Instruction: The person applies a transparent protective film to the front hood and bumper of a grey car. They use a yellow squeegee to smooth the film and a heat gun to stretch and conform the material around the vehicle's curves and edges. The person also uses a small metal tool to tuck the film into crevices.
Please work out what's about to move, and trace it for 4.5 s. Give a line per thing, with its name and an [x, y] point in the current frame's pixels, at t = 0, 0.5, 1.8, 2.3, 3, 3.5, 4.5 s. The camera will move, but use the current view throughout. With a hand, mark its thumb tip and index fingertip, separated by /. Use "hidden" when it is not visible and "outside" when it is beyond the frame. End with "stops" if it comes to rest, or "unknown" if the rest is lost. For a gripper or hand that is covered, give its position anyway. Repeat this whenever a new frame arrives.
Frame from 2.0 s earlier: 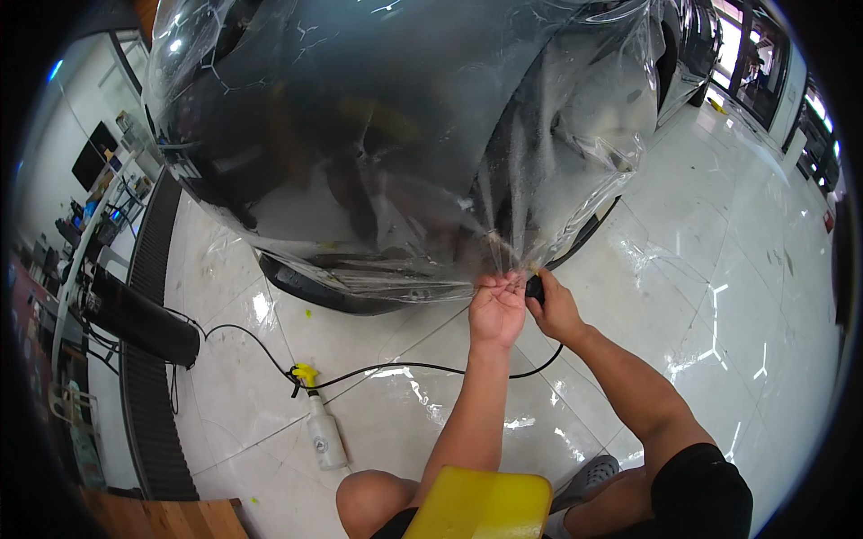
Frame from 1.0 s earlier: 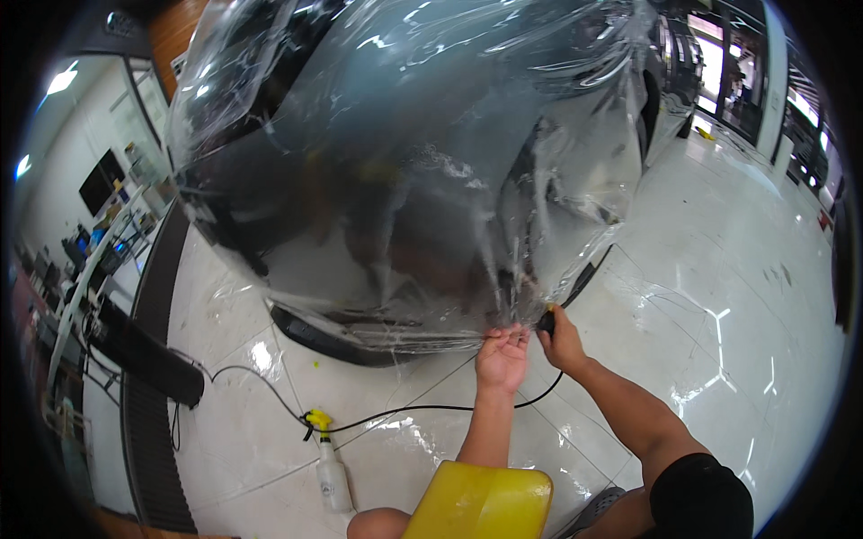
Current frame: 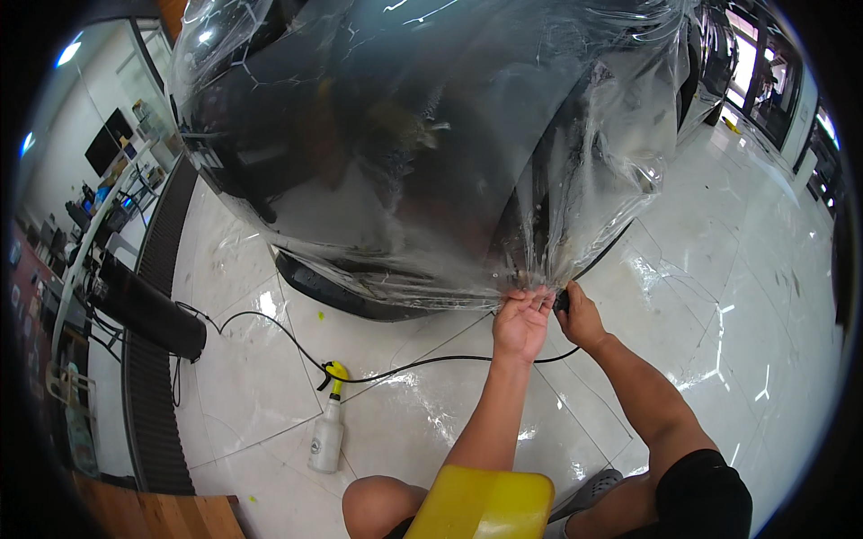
transparent protective film: [533, 202] [528, 204] [490, 142] stops
black steam gun with hose: [562, 299] [564, 300] [513, 399] stops
left hand: [527, 298]/[516, 297] [530, 300]/[521, 299] [457, 375]/[448, 373] [339, 378]/[340, 381] [339, 527]/[329, 510] outside/[339, 534] [332, 523]/[328, 516]
right hand: [560, 307]/[568, 278] [559, 310]/[565, 282] [584, 376]/[586, 359] [553, 518]/[567, 504] [485, 410]/[492, 383] [545, 472]/[555, 450] [430, 389]/[434, 369]

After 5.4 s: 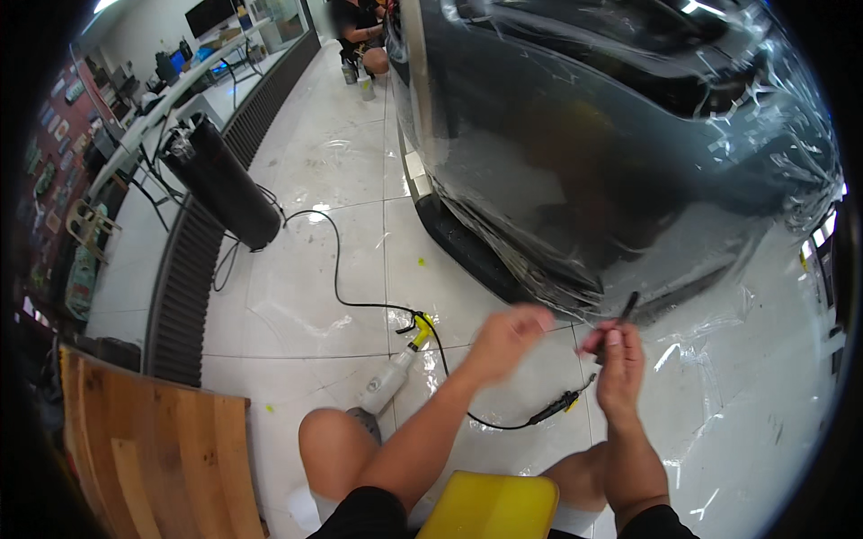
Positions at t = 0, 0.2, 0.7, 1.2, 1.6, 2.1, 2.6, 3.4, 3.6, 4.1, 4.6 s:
transparent protective film: [620, 202] [582, 199] [552, 175] [544, 146] [535, 145] [539, 147] [535, 150] [533, 169] [526, 178] [527, 194] [547, 213]
slim metal knife: [619, 323] [571, 303] [483, 216] [445, 201] [448, 206] [450, 206] [451, 207] [474, 214] [484, 220] [510, 235] [566, 245]
left hand: [543, 324]/[545, 315] [443, 215]/[452, 214] [457, 215]/[458, 215] [465, 213]/[470, 212] [461, 214]/[466, 214] [463, 213]/[470, 213] [461, 212]/[468, 212] [453, 222]/[460, 222] [450, 227]/[454, 226] [440, 236]/[442, 237] [490, 236]/[487, 231]
right hand: [612, 333]/[598, 325] [575, 327]/[569, 311] [494, 235]/[496, 224] [466, 210]/[464, 203] [466, 215]/[464, 204] [464, 215]/[466, 208] [468, 218]/[469, 208] [499, 234]/[488, 209] [515, 246]/[498, 216] [543, 276]/[523, 239] [577, 288]/[572, 257]

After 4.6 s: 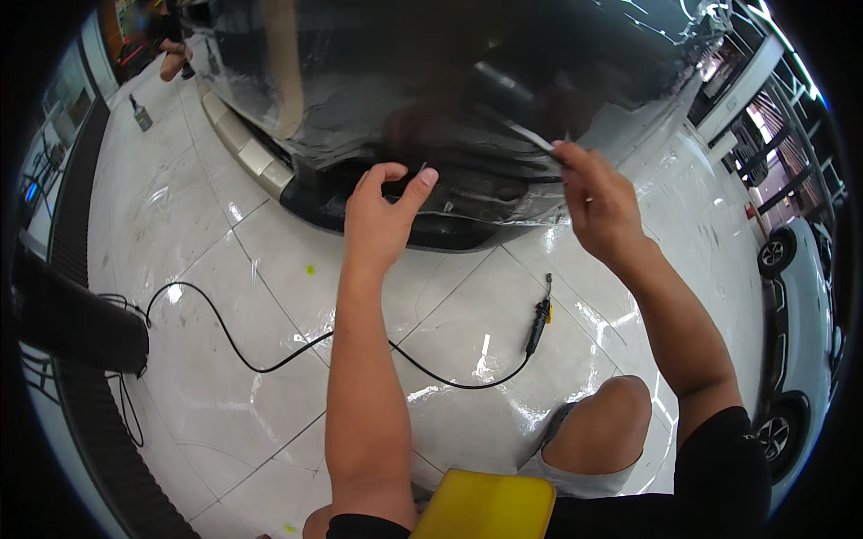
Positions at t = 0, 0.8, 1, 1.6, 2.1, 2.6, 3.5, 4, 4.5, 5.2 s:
transparent protective film: [485, 115] [481, 118] [483, 121] [488, 124] [483, 128] [489, 134] [518, 170] [539, 180] [550, 184] [539, 181]
slim metal knife: [534, 139] [475, 176] [475, 174] [490, 177] [476, 176] [493, 180] [546, 190] [557, 190] [555, 194] [589, 180]
left hand: [423, 172]/[406, 173] [420, 182]/[414, 185] [419, 182]/[414, 185] [416, 188]/[411, 189] [414, 189]/[410, 187] [416, 199]/[411, 199] [432, 273]/[434, 268] [450, 303]/[455, 295] [463, 313]/[468, 306] [497, 239]/[462, 188]
right hand: [566, 182]/[552, 148] [532, 202]/[507, 175] [532, 200]/[506, 172] [543, 205]/[520, 175] [530, 199]/[504, 171] [546, 208]/[524, 177] [586, 210]/[575, 187] [593, 208]/[584, 188] [588, 210]/[581, 189] [603, 210]/[605, 187]

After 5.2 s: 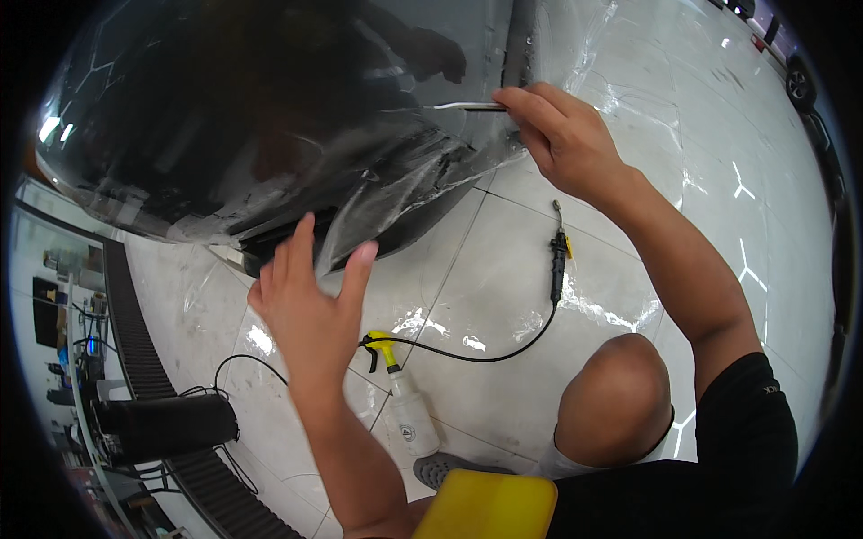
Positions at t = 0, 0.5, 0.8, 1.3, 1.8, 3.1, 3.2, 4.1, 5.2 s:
transparent protective film: [398, 155] [397, 136] [399, 136] [407, 141] [431, 134] [385, 84] [387, 83] [373, 75] [390, 57]
black steam gun with hose: [558, 263] [558, 263] [558, 263] [558, 263] [558, 263] [558, 263] [558, 263] [558, 263] [538, 235]
slim metal knife: [475, 106] [435, 144] [431, 143] [456, 144] [470, 166] [634, 275] [629, 274] [624, 301] [624, 301]
left hand: [368, 256]/[312, 223] [368, 209]/[365, 209] [371, 213]/[368, 212] [393, 231]/[393, 226] [411, 251]/[413, 246] [427, 169]/[428, 159] [451, 157]/[450, 149] [399, 165]/[405, 163] [412, 170]/[397, 178]
right hand: [522, 132]/[499, 104] [501, 140]/[466, 126] [496, 135]/[458, 123] [507, 154]/[482, 132] [496, 188]/[482, 165] [629, 286]/[636, 288] [630, 284]/[637, 279] [562, 223]/[583, 213] [533, 251]/[521, 204]

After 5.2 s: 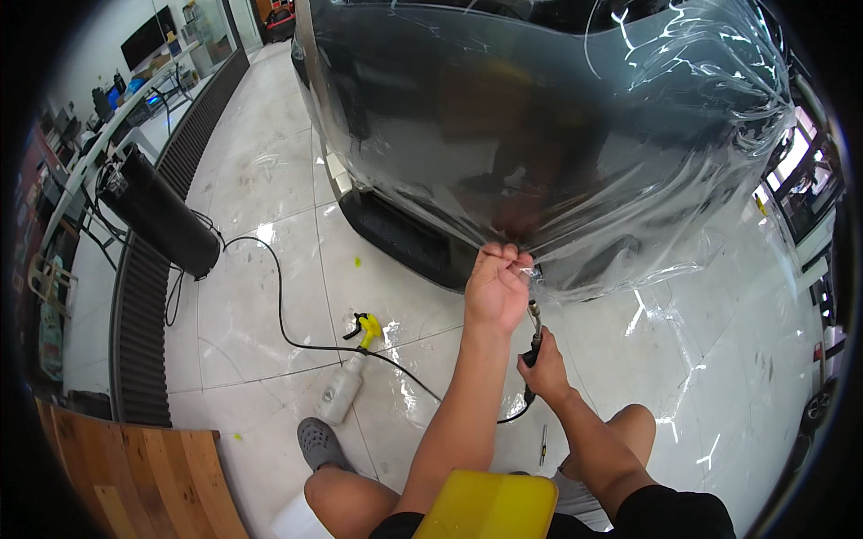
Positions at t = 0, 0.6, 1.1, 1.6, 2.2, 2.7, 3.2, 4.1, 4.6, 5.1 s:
transparent protective film: [553, 182] [556, 193] [582, 199] [577, 204] [582, 197] [569, 196] [576, 205] [573, 194] [580, 193] [567, 178]
black steam gun with hose: [534, 350] [535, 333] [515, 403] stops
left hand: [506, 253]/[495, 249] [526, 283]/[528, 275] [565, 291]/[569, 291] [549, 311]/[540, 303] [566, 334]/[567, 319] [558, 315]/[564, 301] [547, 329]/[550, 316] [534, 311]/[547, 282] [540, 308]/[552, 282] [538, 309]/[555, 284]
right hand: [521, 359]/[540, 325] [525, 338]/[540, 320] [536, 379]/[551, 368] [588, 300]/[597, 301] [600, 303]/[595, 290] [596, 302]/[591, 293] [591, 319]/[586, 308] [585, 305]/[580, 282] [573, 280]/[570, 282] [673, 391]/[669, 333]

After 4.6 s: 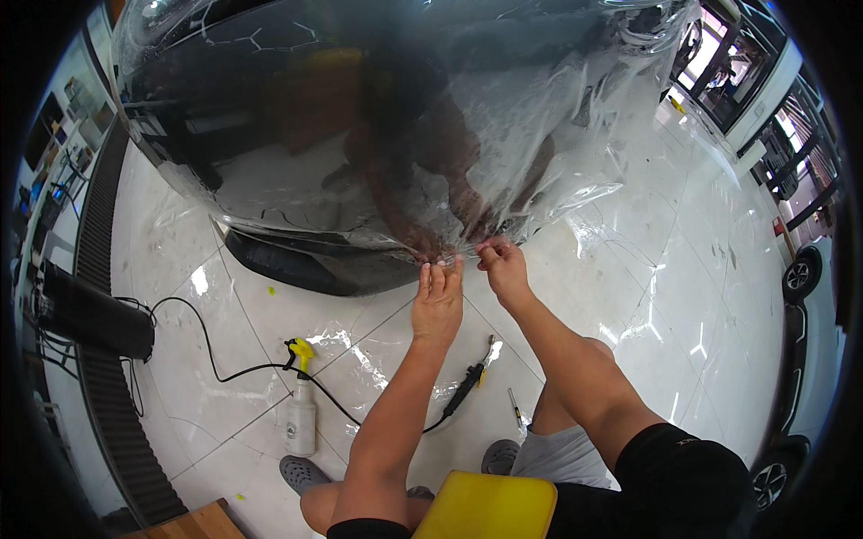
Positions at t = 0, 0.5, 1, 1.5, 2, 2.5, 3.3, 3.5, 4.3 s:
transparent protective film: [445, 162] [424, 151] [399, 160] [399, 168] [337, 139] [337, 139] [337, 139] [337, 139] [286, 131]
yellow squeegee: [489, 507] [489, 507] [462, 67] [472, 242] [503, 204] [569, 199] [374, 251] [526, 43] [380, 115]
spray bottle with yellow trigger: [301, 412] [301, 412] [301, 412] [301, 412] [301, 412] [294, 418] [301, 414] [296, 411] [294, 394]
left hand: [452, 287]/[455, 258] [452, 287]/[461, 257] [447, 294]/[460, 261] [454, 291]/[455, 266] [382, 355]/[383, 341] [309, 379]/[312, 360] [307, 360]/[314, 339] [298, 359]/[305, 339] [173, 142]/[169, 137]
right hand: [478, 247]/[477, 250] [593, 385]/[572, 318] [503, 101]/[465, 55] [486, 258]/[461, 235] [481, 231]/[461, 197] [484, 207]/[478, 155] [332, 264]/[309, 224] [360, 112]/[353, 40] [283, 142]/[248, 77]

